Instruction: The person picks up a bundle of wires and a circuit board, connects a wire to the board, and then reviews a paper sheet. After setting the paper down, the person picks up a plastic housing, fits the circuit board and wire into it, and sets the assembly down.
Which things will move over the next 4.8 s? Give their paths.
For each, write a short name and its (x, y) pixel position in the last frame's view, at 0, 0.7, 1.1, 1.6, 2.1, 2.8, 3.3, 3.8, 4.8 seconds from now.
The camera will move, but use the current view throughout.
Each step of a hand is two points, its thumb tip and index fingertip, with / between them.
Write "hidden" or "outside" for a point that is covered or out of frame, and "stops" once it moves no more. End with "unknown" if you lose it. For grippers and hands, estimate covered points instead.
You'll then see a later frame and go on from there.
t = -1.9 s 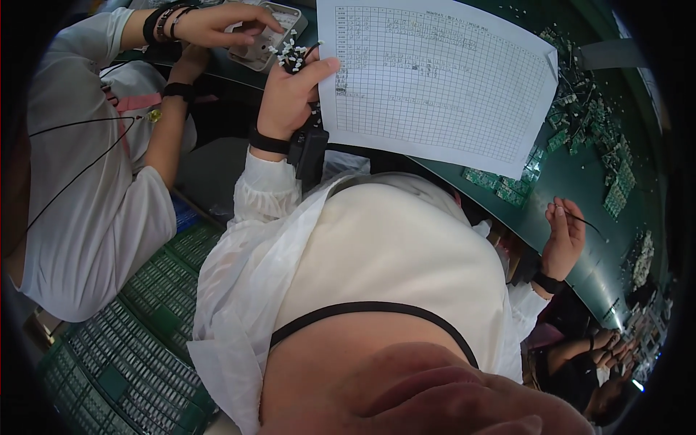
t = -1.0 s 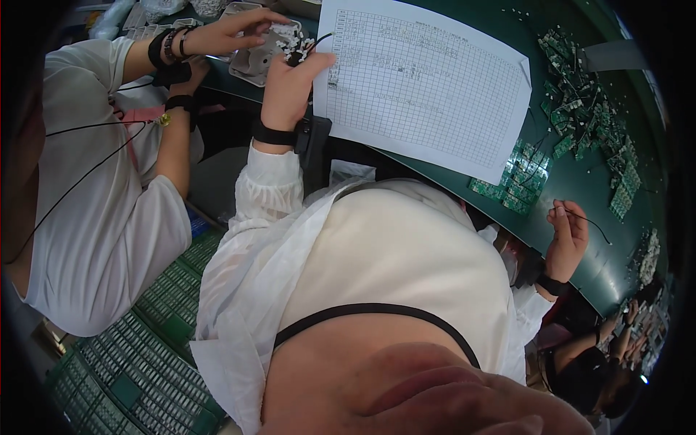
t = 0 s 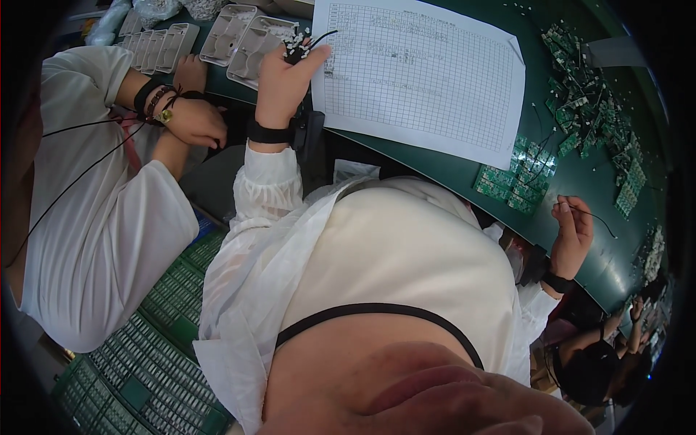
bundle of black wires with white connectors: (297, 50) (277, 79) (402, 157) (349, 120) (390, 157) (479, 212) (478, 215) (474, 209) (481, 204)
green circuit board panel: (519, 178) (519, 178) (519, 178) (519, 178) (519, 178) (519, 178) (519, 178) (519, 178) (516, 163)
black wire with white connectors: (595, 218) (589, 215) (581, 219) (579, 215) (571, 217) (560, 235) (556, 218) (535, 217) (538, 182)
left hand: (323, 51)/(320, 51) (298, 76)/(293, 65) (388, 158)/(388, 143) (345, 127)/(339, 114) (378, 153)/(375, 140) (470, 195)/(476, 186) (474, 196)/(490, 185) (456, 192)/(489, 177) (472, 189)/(483, 178)

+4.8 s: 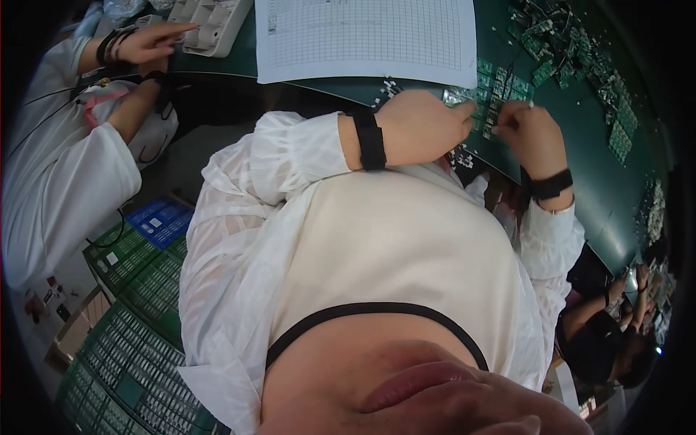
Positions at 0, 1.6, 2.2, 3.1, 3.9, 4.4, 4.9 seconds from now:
bundle of black wires with white connectors: (457, 154) (351, 127) (379, 125) (371, 122) (404, 132) (403, 125) (374, 98)
green circuit board panel: (492, 98) (502, 120) stops
black wire with white connectors: (520, 107) (538, 152) (545, 160) stops
black wire with white connectors: hidden hidden hidden hidden hidden (438, 130) (458, 104)
left hand: (443, 136)/(456, 123) (352, 125)/(376, 113) (377, 129)/(396, 121) (365, 133)/(379, 127) (393, 138)/(393, 133) (385, 125)/(394, 118) (395, 110)/(405, 91)
right hand: (504, 131)/(507, 128) (551, 163)/(559, 157) (540, 151)/(548, 134) (542, 183)/(551, 175) (424, 161)/(430, 119) (451, 141)/(447, 124) (502, 150)/(501, 137)

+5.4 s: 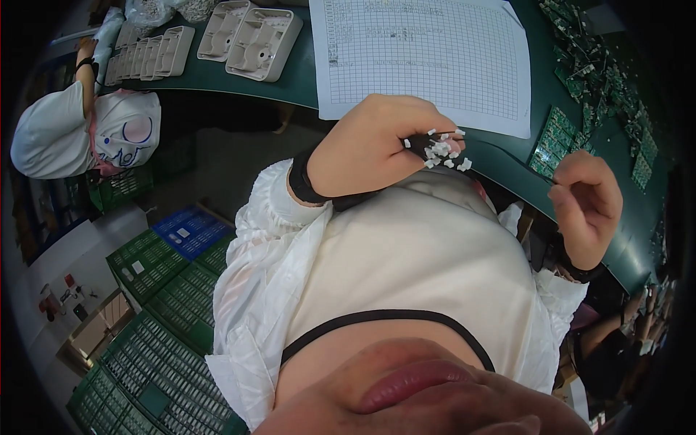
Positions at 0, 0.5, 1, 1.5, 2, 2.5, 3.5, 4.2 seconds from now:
bundle of black wires with white connectors: (435, 149) (481, 192) (483, 193) (493, 195) (485, 202) (478, 178) (495, 191) (481, 182)
black wire with white connectors: (513, 156) (532, 228) (553, 197) (558, 218) (560, 197) (579, 207) (609, 286) (597, 173)
left hand: (440, 148)/(453, 142) (475, 194)/(490, 188) (478, 200)/(489, 188) (485, 204)/(495, 191) (466, 192)/(471, 180) (463, 156)/(469, 139) (463, 166)/(498, 139) (458, 161)/(476, 129)
right hand: (561, 199)/(567, 170) (508, 212)/(512, 185) (504, 207)/(512, 199) (510, 206)/(515, 197) (525, 184)/(528, 183) (540, 194)/(545, 189) (578, 258)/(584, 258) (560, 167)/(562, 162)

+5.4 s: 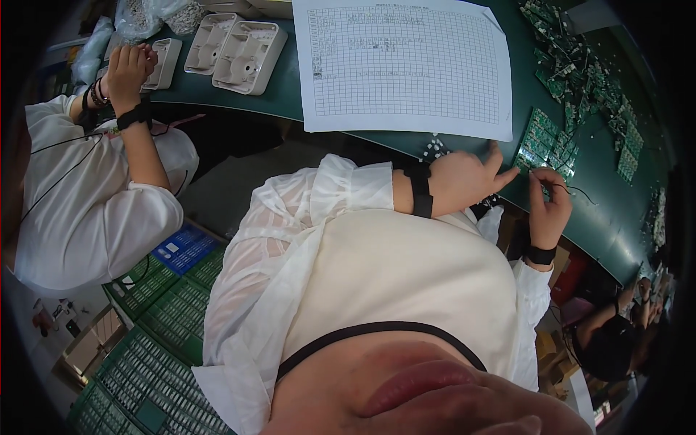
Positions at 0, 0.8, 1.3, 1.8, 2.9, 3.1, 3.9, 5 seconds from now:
bundle of black wires with white connectors: (488, 200) (484, 195) (490, 188) (490, 188) (493, 191) (493, 194) (508, 202) (509, 196)
green circuit board panel: (546, 147) (546, 147) (546, 147) (541, 135) (544, 126) (546, 128) (587, 163) (587, 163)
black wire with white connectors: (552, 184) (571, 185) (535, 162) (525, 159) (528, 147) (527, 155) hidden hidden
left hand: (471, 189)/(514, 170) (475, 184)/(510, 162) (478, 165)/(511, 153) (480, 161)/(509, 151) (484, 175)/(508, 157) (485, 177)/(508, 158) (486, 197)/(489, 182) (523, 219)/(521, 225)
right hand: (536, 178)/(537, 175) (543, 183)/(549, 179) (530, 159)/(532, 156) (531, 159)/(531, 155) (531, 154)/(535, 150) (530, 159)/(534, 155) (529, 192)/(530, 185) (507, 222)/(508, 216)

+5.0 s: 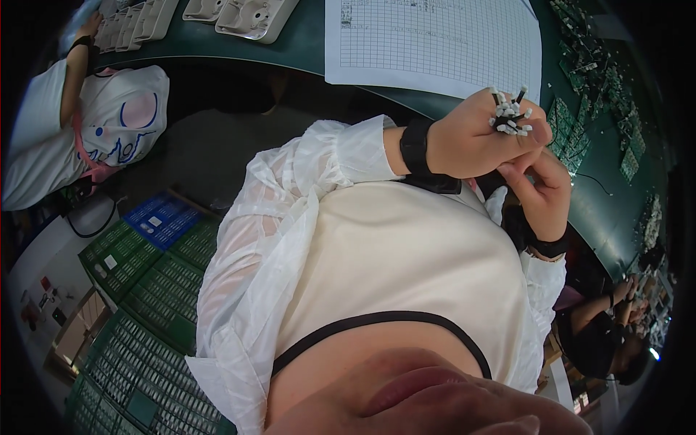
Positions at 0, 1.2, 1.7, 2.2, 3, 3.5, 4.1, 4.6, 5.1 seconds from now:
bundle of black wires with white connectors: (509, 117) (587, 151) (596, 178) (604, 163) (601, 177) (591, 195) (586, 179) (591, 179) (587, 187)
green circuit board panel: (567, 133) (567, 133) (567, 133) (567, 133) (567, 133) (567, 133) (567, 133) (647, 158) (623, 148)
black wire with white connectors: hidden hidden (630, 206) (626, 203) (636, 199) (638, 195) (624, 137) (615, 145) (607, 123)
left hand: (533, 152)/(529, 161) (586, 157)/(591, 147) (585, 180)/(598, 170) (600, 174)/(600, 163) (591, 179)/(604, 165) (573, 183)/(574, 177) (571, 163)/(590, 147) (580, 164)/(596, 151) (579, 168)/(592, 157)
right hand: (506, 172)/(508, 163) (611, 170)/(609, 160) (604, 179)/(609, 173) (605, 177)/(609, 173) (606, 181)/(610, 175) (617, 168)/(619, 163) (612, 134)/(613, 131) (610, 146)/(612, 141) (606, 143)/(611, 139)

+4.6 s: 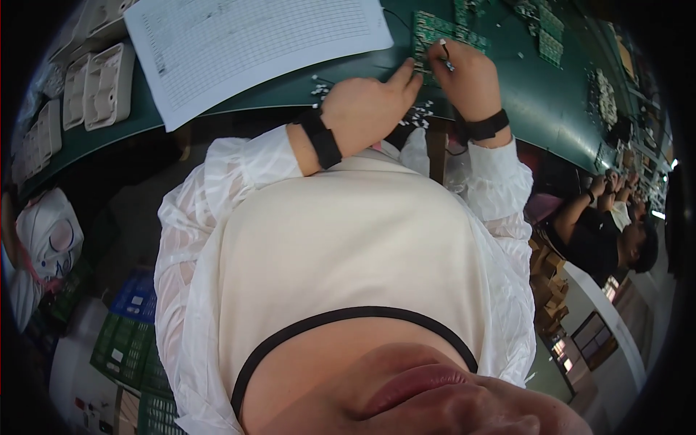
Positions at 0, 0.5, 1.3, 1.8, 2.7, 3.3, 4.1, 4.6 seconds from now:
bundle of black wires with white connectors: (415, 113) (418, 123) (429, 106) (414, 109) (377, 128) (393, 135) (371, 114) (368, 112)
green circuit board panel: (444, 41) (438, 58) (429, 55) stops
black wire with white connectors: (446, 54) (424, 34) hidden hidden hidden hidden (407, 57) (407, 57)
black wire with white connectors: hidden hidden hidden hidden hidden hidden (479, 121) (450, 135)
left hand: (389, 105)/(411, 77) (396, 108)/(414, 86) (412, 108)/(423, 94) (398, 113)/(403, 97) (380, 145)/(397, 111) (380, 140)/(405, 115) (381, 126)/(391, 101) (387, 125)/(388, 117)
right hand: (438, 59)/(435, 52) (437, 59)/(441, 50) (431, 104)/(424, 88) (418, 122)/(414, 104) (435, 125)/(435, 110) (440, 135)/(438, 120) (419, 113)/(415, 99) (406, 130)/(403, 121)

